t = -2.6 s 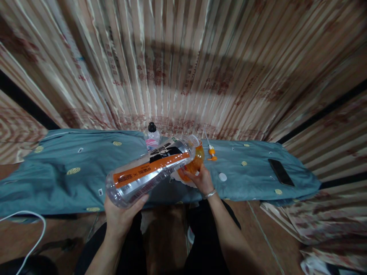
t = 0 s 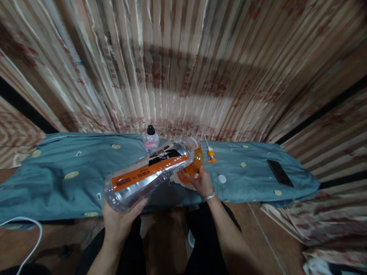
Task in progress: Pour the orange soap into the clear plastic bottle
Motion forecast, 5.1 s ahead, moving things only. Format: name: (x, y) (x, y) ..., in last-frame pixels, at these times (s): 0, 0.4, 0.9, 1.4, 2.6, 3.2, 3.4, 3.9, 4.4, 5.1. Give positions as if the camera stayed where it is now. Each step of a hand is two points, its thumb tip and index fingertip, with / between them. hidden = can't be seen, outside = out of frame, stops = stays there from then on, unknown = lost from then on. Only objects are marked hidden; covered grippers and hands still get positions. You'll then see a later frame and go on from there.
left hand: (146, 192)/(124, 179) (146, 192)/(124, 178) (147, 192)/(126, 178) (147, 191)/(123, 177) (146, 191)/(114, 170) (146, 192)/(113, 170) (146, 192)/(112, 169) stops

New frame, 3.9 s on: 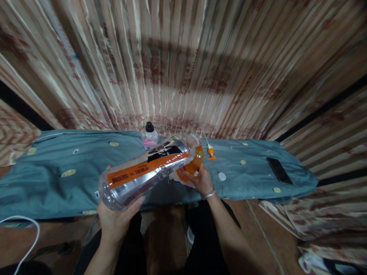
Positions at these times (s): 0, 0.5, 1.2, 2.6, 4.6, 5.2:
large clear plastic bottle with orange and silver label: (144, 172) (144, 172) (144, 172) (145, 173) (149, 169) (151, 167)
left hand: (145, 190)/(110, 167) (145, 190)/(109, 167) (145, 190)/(108, 166) (144, 189)/(117, 171) (142, 187)/(124, 176) (141, 186)/(125, 173)

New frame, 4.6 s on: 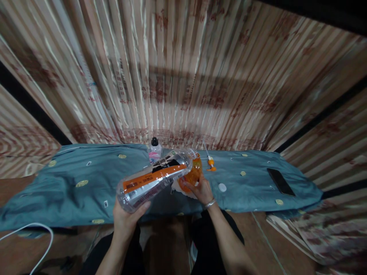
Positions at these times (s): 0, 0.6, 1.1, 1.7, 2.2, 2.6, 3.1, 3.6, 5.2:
left hand: (148, 196)/(132, 185) (147, 195)/(133, 183) (145, 193)/(132, 180) (142, 196)/(126, 183) (144, 196)/(127, 183) (144, 195)/(127, 180) (142, 195)/(122, 177) (142, 197)/(120, 178) (144, 197)/(125, 183)

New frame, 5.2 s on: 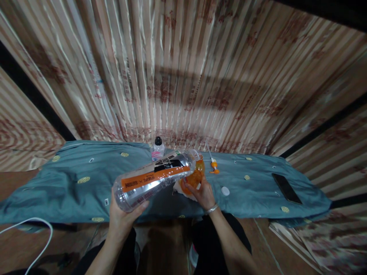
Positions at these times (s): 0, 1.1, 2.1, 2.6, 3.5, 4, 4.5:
right hand: (185, 183)/(192, 174) (185, 183)/(192, 175) (185, 182)/(192, 174) (186, 183)/(192, 173) (185, 184)/(193, 173) (185, 183)/(194, 170) (186, 181)/(196, 167)

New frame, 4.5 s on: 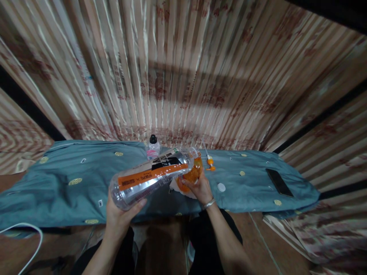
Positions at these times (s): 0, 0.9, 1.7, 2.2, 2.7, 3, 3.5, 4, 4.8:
right hand: (182, 179)/(192, 164) (182, 179)/(189, 168) (182, 179)/(190, 168) (183, 180)/(190, 168) (182, 179)/(189, 171) stops

